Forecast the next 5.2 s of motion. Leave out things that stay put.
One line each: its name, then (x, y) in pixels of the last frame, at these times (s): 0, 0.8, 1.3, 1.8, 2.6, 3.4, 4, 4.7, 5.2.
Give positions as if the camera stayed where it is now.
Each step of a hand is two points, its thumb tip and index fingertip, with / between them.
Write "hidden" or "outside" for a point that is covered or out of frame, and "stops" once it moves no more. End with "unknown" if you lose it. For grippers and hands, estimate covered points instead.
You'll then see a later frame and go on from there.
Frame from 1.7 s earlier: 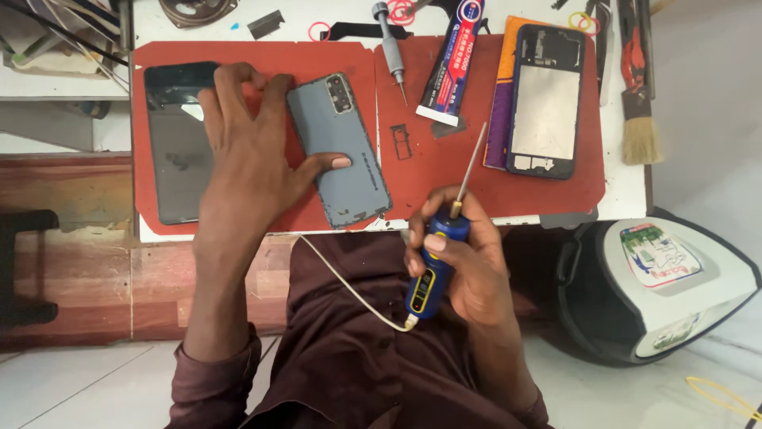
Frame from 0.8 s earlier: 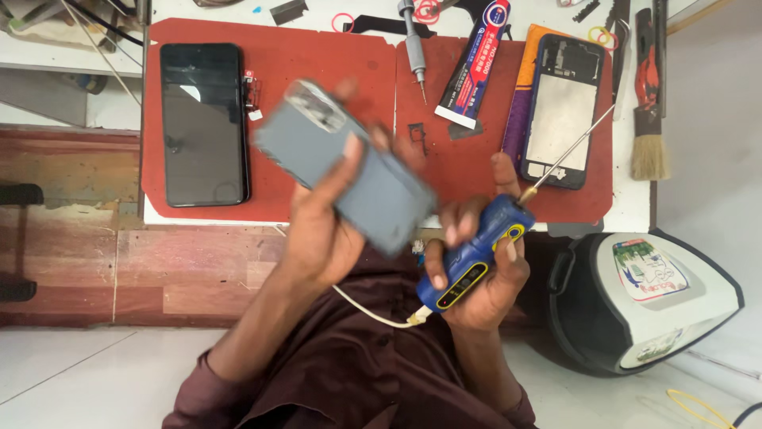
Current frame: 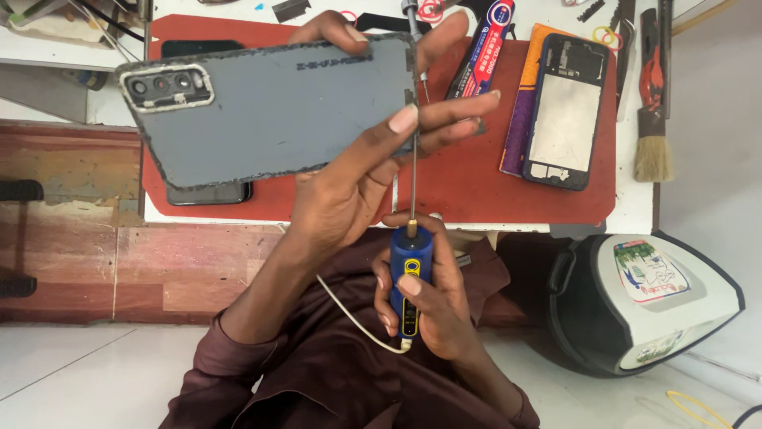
gray phone back cover: (274, 110) (277, 104) (281, 109) (288, 128) (299, 154) (312, 201) (290, 193) (279, 165) (279, 143)
blue corded rotary glue remover tool: (411, 279) (422, 277) (424, 276) (424, 277) (423, 275) (426, 276) (422, 280) (426, 275) (428, 275)
left hand: (404, 107)/(418, 40) (411, 159)/(420, 75) (408, 157)/(400, 87) (415, 163)/(414, 82) (424, 161)/(434, 95) (425, 172)/(423, 75) (411, 166)/(427, 87) (412, 166)/(414, 123) (409, 168)/(391, 125)
right hand: (402, 275)/(392, 222) (411, 271)/(403, 226) (416, 270)/(402, 225) (415, 272)/(406, 227) (415, 268)/(407, 221) (420, 274)/(414, 223) (412, 279)/(403, 229) (412, 271)/(405, 227) (413, 272)/(409, 228)

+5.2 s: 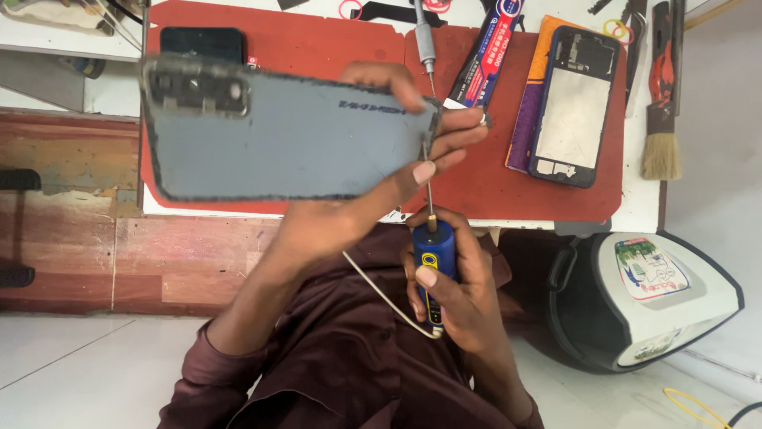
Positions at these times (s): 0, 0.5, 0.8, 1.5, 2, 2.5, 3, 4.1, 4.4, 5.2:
gray phone back cover: (286, 135) (273, 107) (270, 96) (256, 78) (270, 77) (278, 82) (284, 80) (294, 181) (292, 173) (304, 204)
blue corded rotary glue remover tool: (435, 272) (427, 273) (424, 271) (418, 276) (421, 268) stops
left hand: (421, 163)/(403, 117) (404, 163)/(405, 113) (381, 146)/(408, 118) (354, 124)/(383, 106) (356, 118)/(393, 113) (349, 120)/(390, 112) (366, 124)/(397, 109) (412, 148)/(392, 130) (414, 156)/(403, 137) (426, 163)/(434, 180)
right hand: (419, 268)/(415, 223) (413, 268)/(408, 225) (410, 266)/(405, 223) (398, 276)/(392, 232) (406, 266)/(400, 224) (405, 262)/(400, 219) (406, 258)/(402, 219) (409, 262)/(405, 218) (414, 262)/(408, 218) (410, 264)/(413, 212)

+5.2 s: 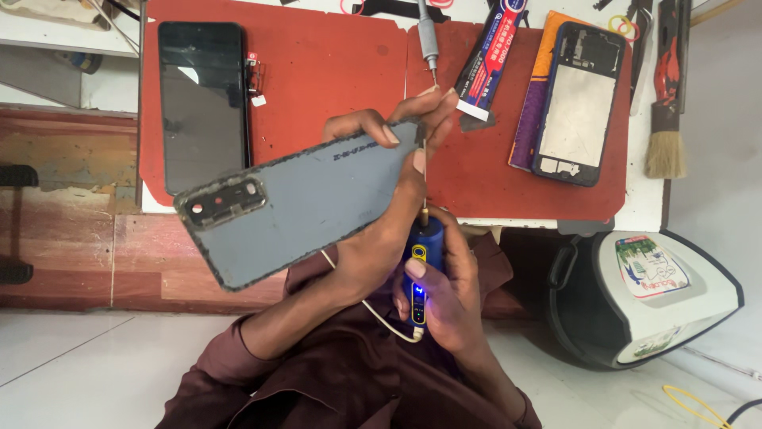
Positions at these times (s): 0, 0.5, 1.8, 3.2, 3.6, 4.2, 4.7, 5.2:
gray phone back cover: (304, 203) (303, 194) (301, 183) (331, 62) (329, 54) (334, 65) (330, 65) (327, 70)
left hand: (426, 161)/(435, 178) (424, 167)/(432, 145) (427, 178)/(396, 149) (359, 63)/(395, 102) (359, 51)/(390, 91) (372, 69)/(405, 107) (367, 62)/(397, 95) (364, 60)/(409, 97)
right hand: (411, 262)/(413, 210) (418, 262)/(413, 213) (411, 264)/(418, 210) (409, 260)/(410, 218) (416, 264)/(416, 222) (400, 272)/(397, 228) (404, 266)/(402, 226) (406, 262)/(407, 218)

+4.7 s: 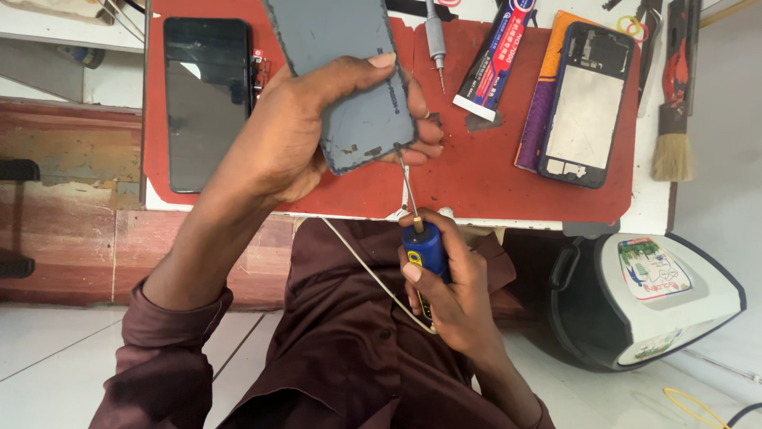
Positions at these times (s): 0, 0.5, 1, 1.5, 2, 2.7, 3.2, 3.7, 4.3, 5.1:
gray phone back cover: (341, 60) (337, 65) (339, 67) (332, 71) (332, 72) (333, 71) (338, 72) (343, 75) (351, 82) (356, 89)
blue corded rotary glue remover tool: (425, 268) (426, 264) (428, 261) (426, 260) (431, 258) stops
left hand: (378, 58)/(406, 92) (375, 55)/(418, 94) (384, 63)/(424, 92) (379, 64)/(419, 89) (377, 68)/(419, 94) (380, 70)/(411, 96) (384, 72)/(412, 103) (386, 76)/(414, 106) (389, 91)/(417, 124) (399, 112)/(417, 145)
right hand: (408, 264)/(405, 224) (410, 259)/(410, 216) (410, 255)/(411, 213) (409, 253)/(413, 211) (414, 248)/(417, 206) (413, 252)/(417, 210) (417, 250)/(421, 206) (419, 250)/(423, 208) (415, 253)/(420, 207) (414, 256)/(420, 209)

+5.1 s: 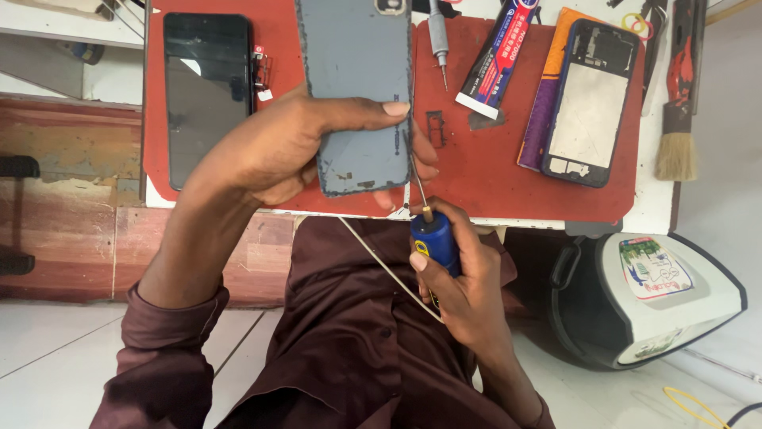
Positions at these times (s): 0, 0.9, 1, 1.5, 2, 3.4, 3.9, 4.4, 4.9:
gray phone back cover: (357, 86) (364, 92) (364, 93) (362, 97) (372, 98) (388, 92) (393, 93) (391, 92) (397, 98)
left hand: (400, 109)/(418, 143) (405, 120)/(424, 145) (406, 124)/(423, 148) (406, 125)/(433, 152) (386, 92)/(409, 113) (402, 92)/(427, 121) (411, 88)/(435, 112) (408, 85)/(432, 111) (414, 95)/(440, 117)

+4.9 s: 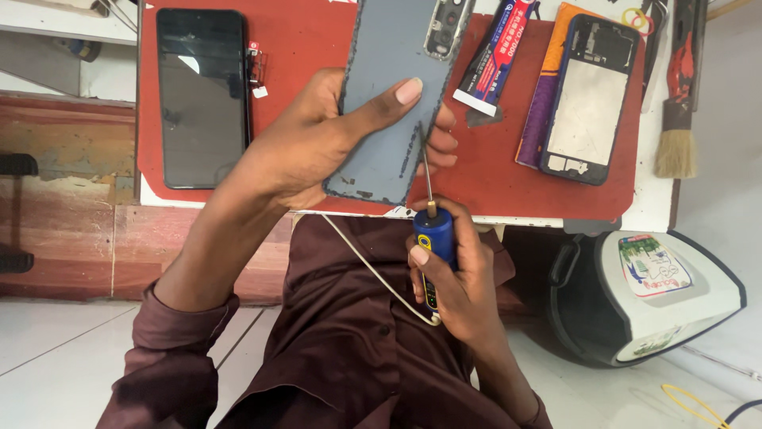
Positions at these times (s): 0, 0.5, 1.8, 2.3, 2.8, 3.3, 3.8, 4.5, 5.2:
gray phone back cover: (395, 91) (401, 96) (405, 93) (413, 107) (414, 115) (409, 111) (414, 120) (423, 131) (401, 162)
blue corded rotary glue remover tool: (435, 255) (437, 254) (439, 256) (445, 252) (450, 251) (443, 256) (453, 248) stops
left hand: (413, 86)/(439, 110) (417, 96)/(441, 120) (418, 91)/(450, 111) (424, 113)/(454, 129) (427, 118)/(455, 128) (419, 114)/(453, 129) (426, 121)/(459, 131) (431, 135)/(468, 134) (411, 105)/(455, 75)
right hand: (416, 247)/(419, 207) (419, 246)/(423, 206) (418, 247)/(424, 210) (427, 242)/(437, 203) (431, 240)/(439, 200) (425, 246)/(434, 206) (433, 238)/(442, 199) (442, 231)/(454, 193) (436, 239)/(448, 192)

